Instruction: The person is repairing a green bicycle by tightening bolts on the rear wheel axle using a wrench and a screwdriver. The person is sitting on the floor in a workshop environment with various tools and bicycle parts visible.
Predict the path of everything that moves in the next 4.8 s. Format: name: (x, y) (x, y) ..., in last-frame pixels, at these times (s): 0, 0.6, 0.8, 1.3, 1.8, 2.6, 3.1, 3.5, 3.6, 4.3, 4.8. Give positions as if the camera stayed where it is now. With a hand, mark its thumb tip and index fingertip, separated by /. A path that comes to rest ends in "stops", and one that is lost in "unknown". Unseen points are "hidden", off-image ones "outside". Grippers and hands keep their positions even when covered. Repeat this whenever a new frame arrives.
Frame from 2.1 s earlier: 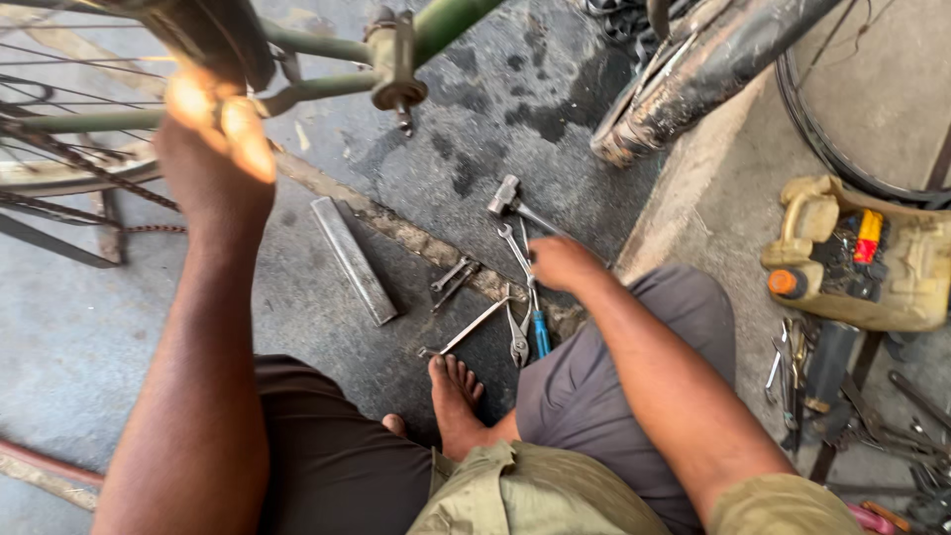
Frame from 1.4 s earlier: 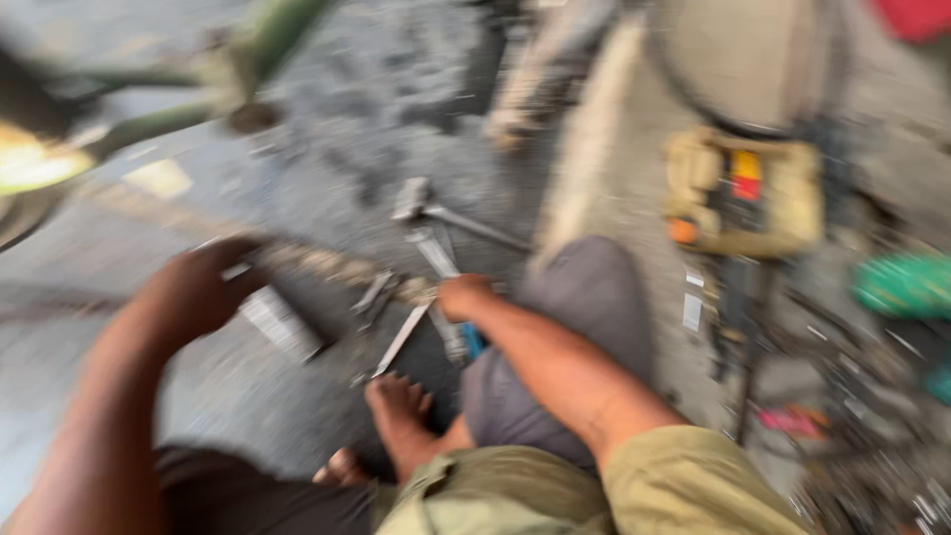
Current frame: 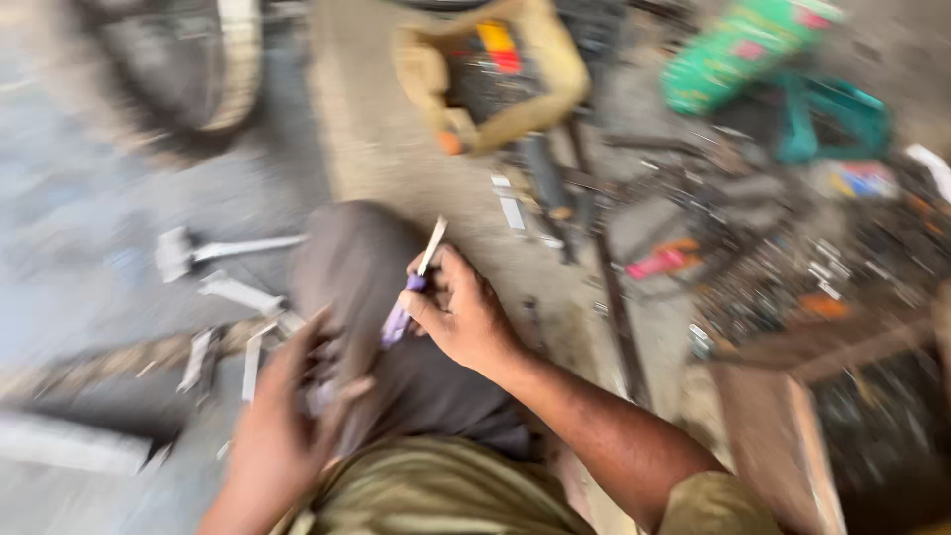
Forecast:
purple-handled screwdriver: (416, 281) outside outside outside outside outside hidden hidden hidden hidden hidden
small steel wrench: (214, 374) (214, 374) (171, 380) (13, 402) outside outside outside outside outside outside outside
left hand: (362, 388)/(319, 317) outside outside outside outside outside outside outside outside outside outside
right hand: (408, 296)/(418, 273) (152, 372)/(155, 359) (169, 400)/(155, 397) (193, 413)/(189, 411) outside outside outside outside outside outside outside

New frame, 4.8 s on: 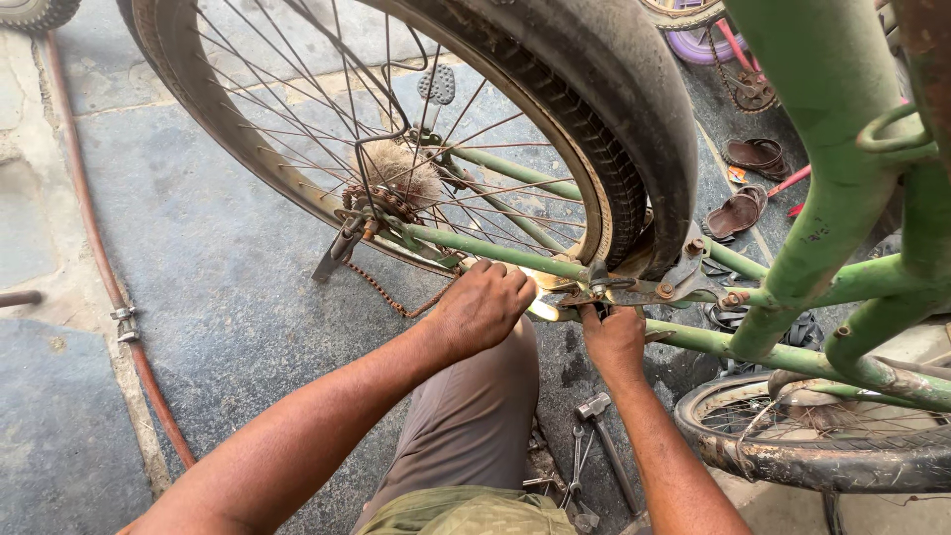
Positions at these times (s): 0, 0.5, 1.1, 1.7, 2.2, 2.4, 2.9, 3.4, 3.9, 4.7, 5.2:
small steel wrench: (603, 309) (604, 309) (603, 307) (601, 305) hidden hidden hidden hidden hidden (599, 347) hidden
left hand: (514, 300)/(513, 295) (522, 307)/(523, 300) (512, 289)/(503, 290) (545, 300)/(526, 292) (544, 299)/(514, 291) (552, 299)/(525, 286) (550, 299)/(524, 289) stops
right hand: (583, 303)/(593, 322) (584, 304)/(593, 312) (577, 308)/(590, 303) (601, 306)/(609, 299) (606, 288)/(613, 291) (601, 277)/(594, 279) (594, 270)/(590, 281) (605, 261)/(591, 276) (604, 272)/(594, 280) (608, 338)/(610, 330) (591, 280)/(597, 276)

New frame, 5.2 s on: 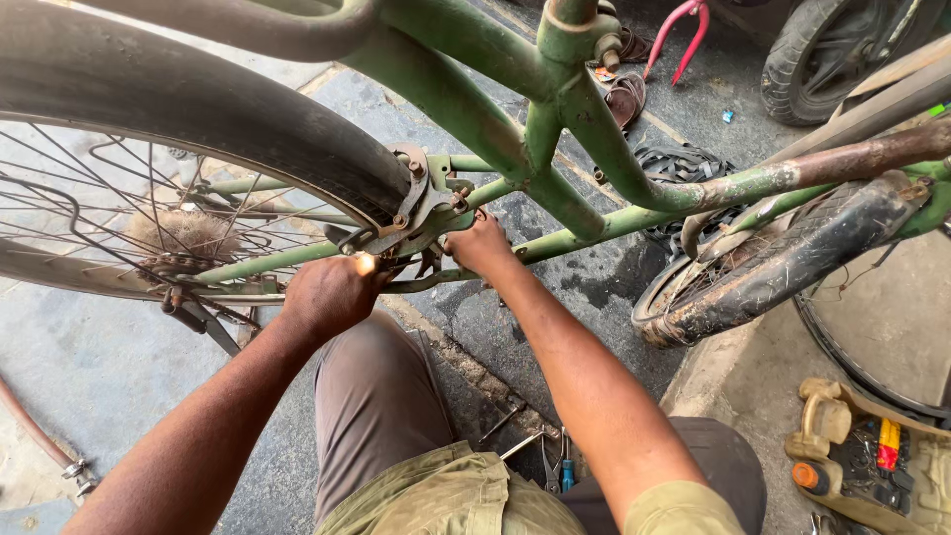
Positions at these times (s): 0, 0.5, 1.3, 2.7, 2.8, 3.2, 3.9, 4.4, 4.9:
small steel wrench: hidden hidden (451, 291) hidden hidden hidden hidden (497, 291) hidden
left hand: (384, 276)/(370, 277) (384, 277)/(368, 279) (388, 276)/(375, 276) (396, 270)/(381, 276) (391, 271)/(389, 271) (395, 276)/(382, 279) stops
right hand: (449, 233)/(451, 227) (442, 205)/(445, 225) (458, 282)/(455, 274) (449, 265)/(455, 251) (449, 262)/(454, 250) (446, 267)/(438, 246) (465, 247)/(472, 257) (474, 291)/(477, 294) (452, 229)/(451, 241)

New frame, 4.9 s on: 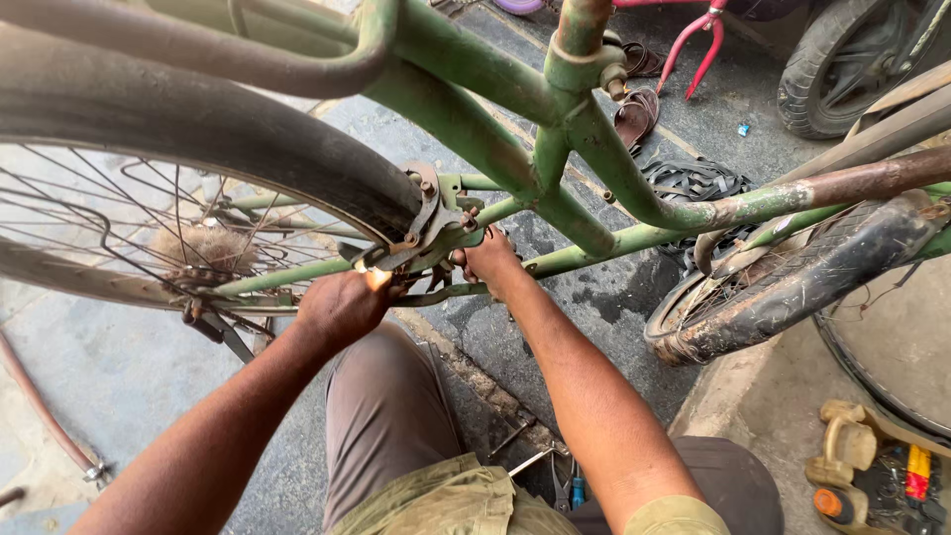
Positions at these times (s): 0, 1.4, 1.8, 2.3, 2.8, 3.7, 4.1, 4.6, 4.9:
right hand: (459, 234)/(457, 246) (455, 235)/(457, 241) (449, 232)/(450, 243) (445, 231)/(449, 246) (461, 244)/(459, 252) (469, 243)/(464, 251) (462, 248)/(460, 253) (464, 247)/(461, 248) (477, 319)/(476, 307)

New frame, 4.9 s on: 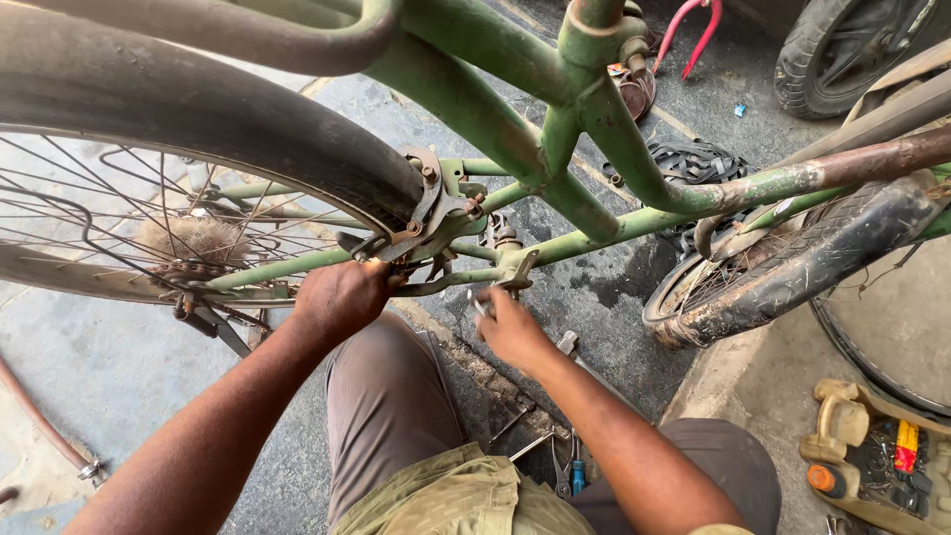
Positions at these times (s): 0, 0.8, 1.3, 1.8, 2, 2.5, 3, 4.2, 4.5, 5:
small steel wrench: (480, 302) (500, 269) hidden hidden hidden hidden hidden hidden hidden hidden
right hand: (478, 311)/(476, 299) (485, 272)/(475, 280) (447, 225)/(452, 234) (444, 224)/(450, 239) (459, 245)/(456, 253) (472, 238)/(473, 251) (451, 213)/(449, 231) (456, 242)/(461, 231) (457, 248)/(456, 213) (455, 248)/(463, 238)

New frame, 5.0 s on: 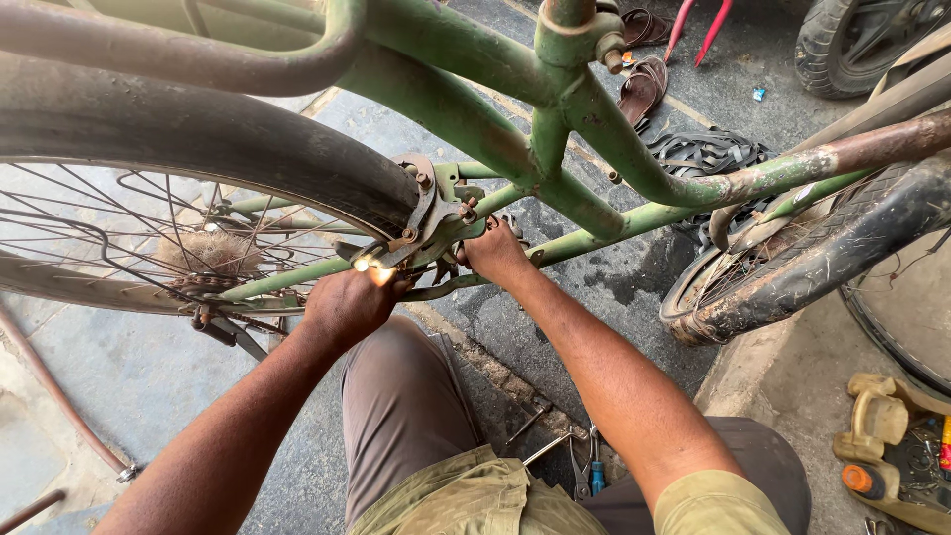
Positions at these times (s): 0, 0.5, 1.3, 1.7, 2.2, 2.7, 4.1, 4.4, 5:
right hand: (463, 249)/(471, 239) (462, 308)/(460, 298) (452, 214)/(458, 234) (458, 239)/(459, 247) (482, 240)/(488, 229) (456, 223)/(456, 232) (473, 244)/(464, 237) (458, 303)/(468, 289) (458, 222)/(460, 225)

